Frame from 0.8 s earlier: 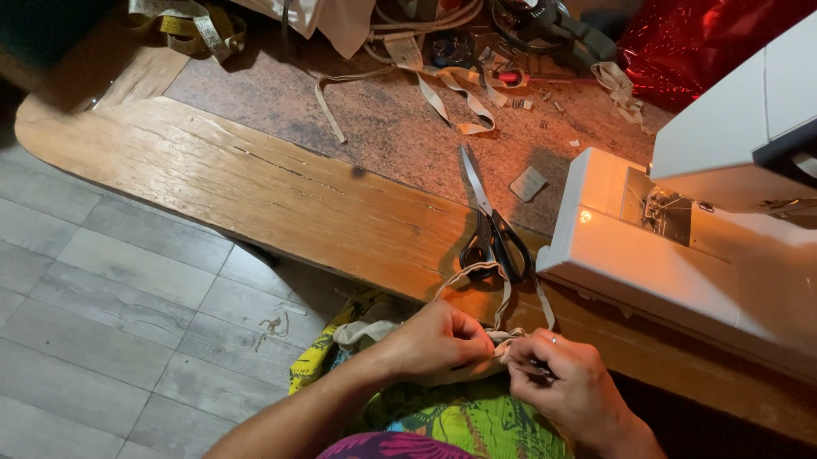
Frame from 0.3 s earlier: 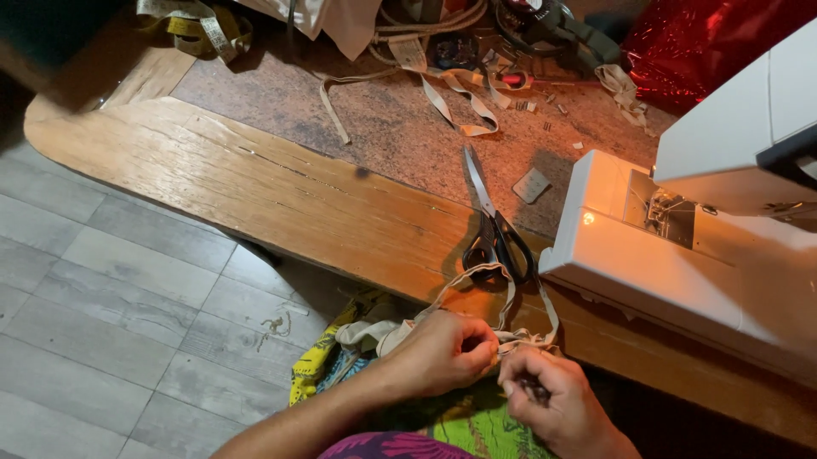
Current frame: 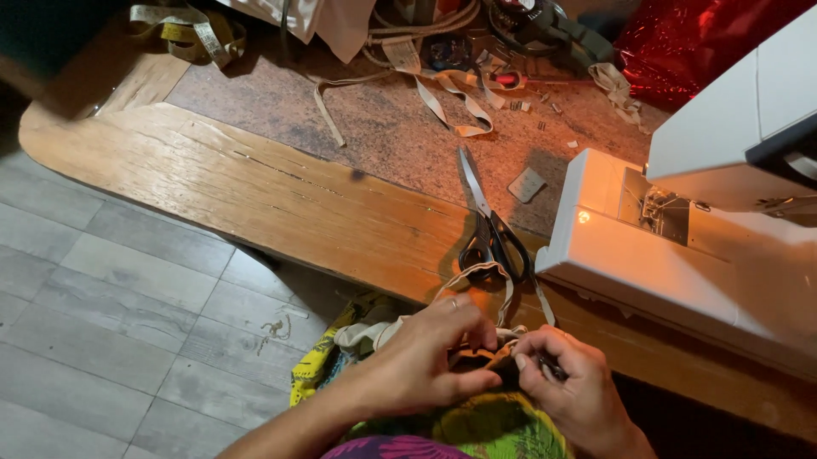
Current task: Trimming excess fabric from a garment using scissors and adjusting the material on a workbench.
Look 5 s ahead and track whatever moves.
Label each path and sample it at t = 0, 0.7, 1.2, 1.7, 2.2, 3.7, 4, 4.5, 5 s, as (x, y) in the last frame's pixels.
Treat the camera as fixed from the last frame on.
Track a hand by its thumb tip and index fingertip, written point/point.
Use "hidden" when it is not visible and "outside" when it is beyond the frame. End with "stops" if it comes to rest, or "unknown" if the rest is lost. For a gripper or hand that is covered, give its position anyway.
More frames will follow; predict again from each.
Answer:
beige garment with thin straps: (470, 353) (470, 343) (469, 343) (470, 344) (470, 344) (459, 350) (451, 349) (466, 346) (464, 345)
small dark thread snips: (549, 368) (526, 387) (499, 364) (500, 363) (498, 362) (513, 377) (519, 370) (529, 358) (527, 370)
left hand: (497, 373)/(487, 349) (481, 335)/(482, 333) (478, 327)/(474, 332) (479, 327)/(475, 331) (478, 327)/(474, 332) (453, 310)/(454, 313) (262, 268)/(247, 226) (477, 370)/(453, 362) (487, 364)/(471, 348)
right hand: (520, 362)/(516, 361) (532, 357)/(496, 391) (500, 344)/(492, 369) (498, 345)/(495, 372) (496, 345)/(496, 372) (512, 349)/(504, 382) (555, 354)/(538, 353) (494, 359)/(495, 353) (496, 366)/(496, 354)

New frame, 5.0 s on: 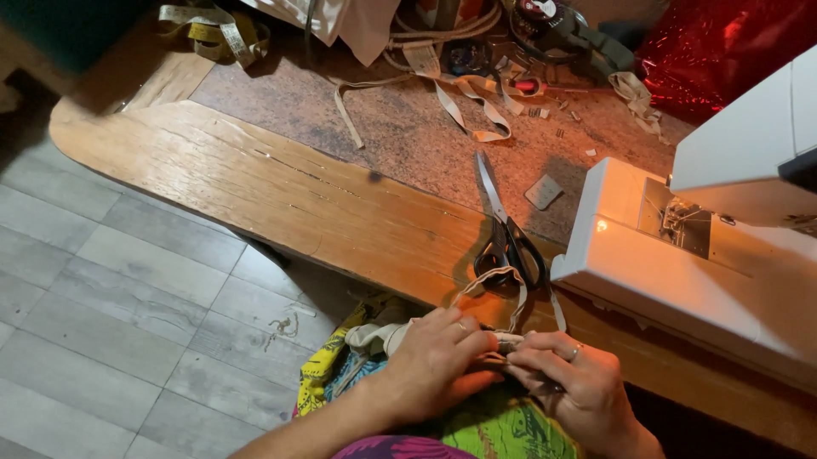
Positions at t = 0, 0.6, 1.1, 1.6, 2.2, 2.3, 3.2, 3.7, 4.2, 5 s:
beige garment with thin straps: (480, 351) (473, 352) (471, 353) (471, 353) (470, 354) (470, 354) (466, 350) (463, 350) (462, 350) (464, 358)
small dark thread snips: (544, 379) (558, 415) (539, 420) (545, 417) (543, 426) (545, 428) (578, 386) hidden hidden (557, 407)
left hand: (502, 371)/(487, 354) (504, 387)/(506, 396) (506, 391)/(500, 399) (506, 390)/(506, 398) (506, 381)/(502, 381) (507, 382)/(501, 381) (516, 371)/(517, 370) (509, 361)/(507, 365) (509, 363)/(508, 367) (390, 333)/(389, 310)
right hand: (511, 374)/(512, 362) (526, 397)/(522, 384) (515, 396)/(515, 380) (521, 395)/(516, 383) (522, 396)/(524, 396) (524, 406)/(524, 401) (555, 394)/(543, 370) (523, 386)/(542, 385) (517, 388)/(539, 386) (530, 400)/(534, 365)

